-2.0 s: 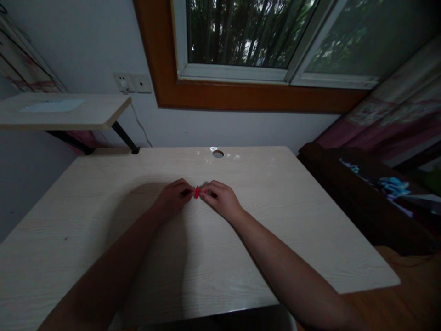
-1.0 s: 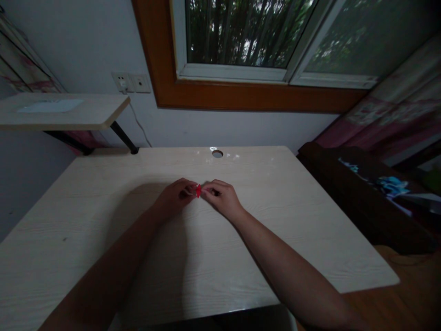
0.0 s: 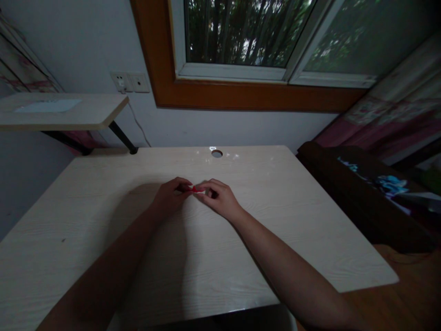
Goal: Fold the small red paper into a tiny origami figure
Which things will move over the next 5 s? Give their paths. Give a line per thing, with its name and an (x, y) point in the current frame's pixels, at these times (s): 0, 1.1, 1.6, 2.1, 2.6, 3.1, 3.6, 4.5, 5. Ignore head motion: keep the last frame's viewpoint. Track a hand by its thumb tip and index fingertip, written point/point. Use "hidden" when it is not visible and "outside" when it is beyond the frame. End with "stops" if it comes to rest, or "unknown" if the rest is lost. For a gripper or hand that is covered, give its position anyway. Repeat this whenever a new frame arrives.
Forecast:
left hand: (192, 192)/(190, 186) (194, 194)/(193, 194) (195, 196)/(193, 196) (195, 195)/(194, 194) (194, 194)/(193, 195) (194, 195)/(194, 195) (192, 190)/(191, 185) (192, 191)/(193, 189) (191, 191)/(192, 191)

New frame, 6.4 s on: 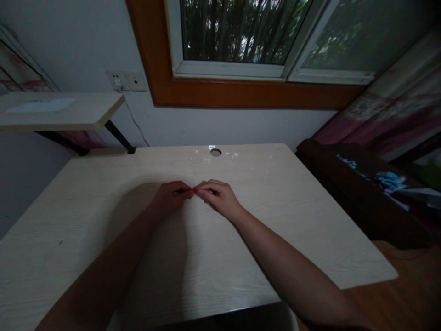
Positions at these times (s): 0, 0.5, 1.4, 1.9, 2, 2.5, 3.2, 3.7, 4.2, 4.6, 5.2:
left hand: (193, 193)/(192, 193) (194, 195)/(192, 198) (192, 193)/(192, 194) (193, 195)/(192, 196) (193, 195)/(192, 196) (192, 194)/(191, 195) (191, 192)/(192, 190) (191, 191)/(192, 185) (192, 192)/(196, 189) (194, 193)/(197, 189) (194, 195)/(197, 186)

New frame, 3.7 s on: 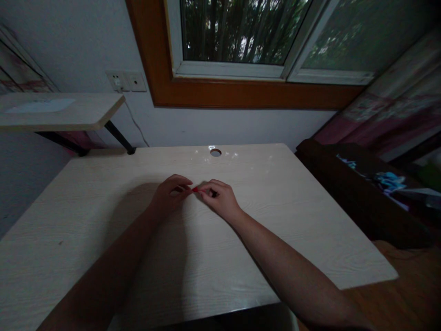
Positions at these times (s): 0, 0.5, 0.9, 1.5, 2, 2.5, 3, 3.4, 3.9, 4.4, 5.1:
left hand: (191, 192)/(192, 185) (192, 192)/(196, 190) (194, 194)/(197, 189) (194, 195)/(197, 186) (195, 196)/(197, 184) (196, 199)/(197, 183) stops

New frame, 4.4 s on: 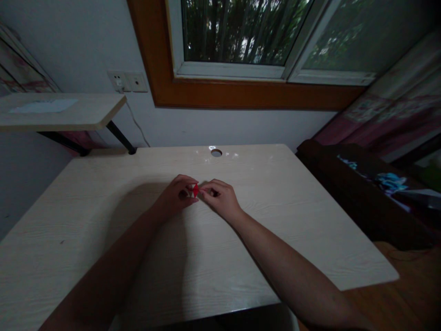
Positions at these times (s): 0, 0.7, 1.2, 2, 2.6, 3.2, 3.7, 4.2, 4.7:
small red origami paper: (196, 190) (196, 189) (198, 188) (194, 185) (202, 178) (205, 177) (192, 189) stops
left hand: (197, 200)/(198, 184) (198, 202)/(197, 182) (193, 190)/(193, 189) (189, 187)/(190, 187) (188, 184)/(186, 178) (189, 183)/(187, 176) (193, 191)/(194, 188) stops
right hand: (202, 192)/(199, 191) (202, 191)/(200, 190) (203, 190)/(201, 189) (201, 189)/(200, 187) (210, 182)/(209, 182) (212, 183)/(212, 185) (201, 192)/(200, 193) stops

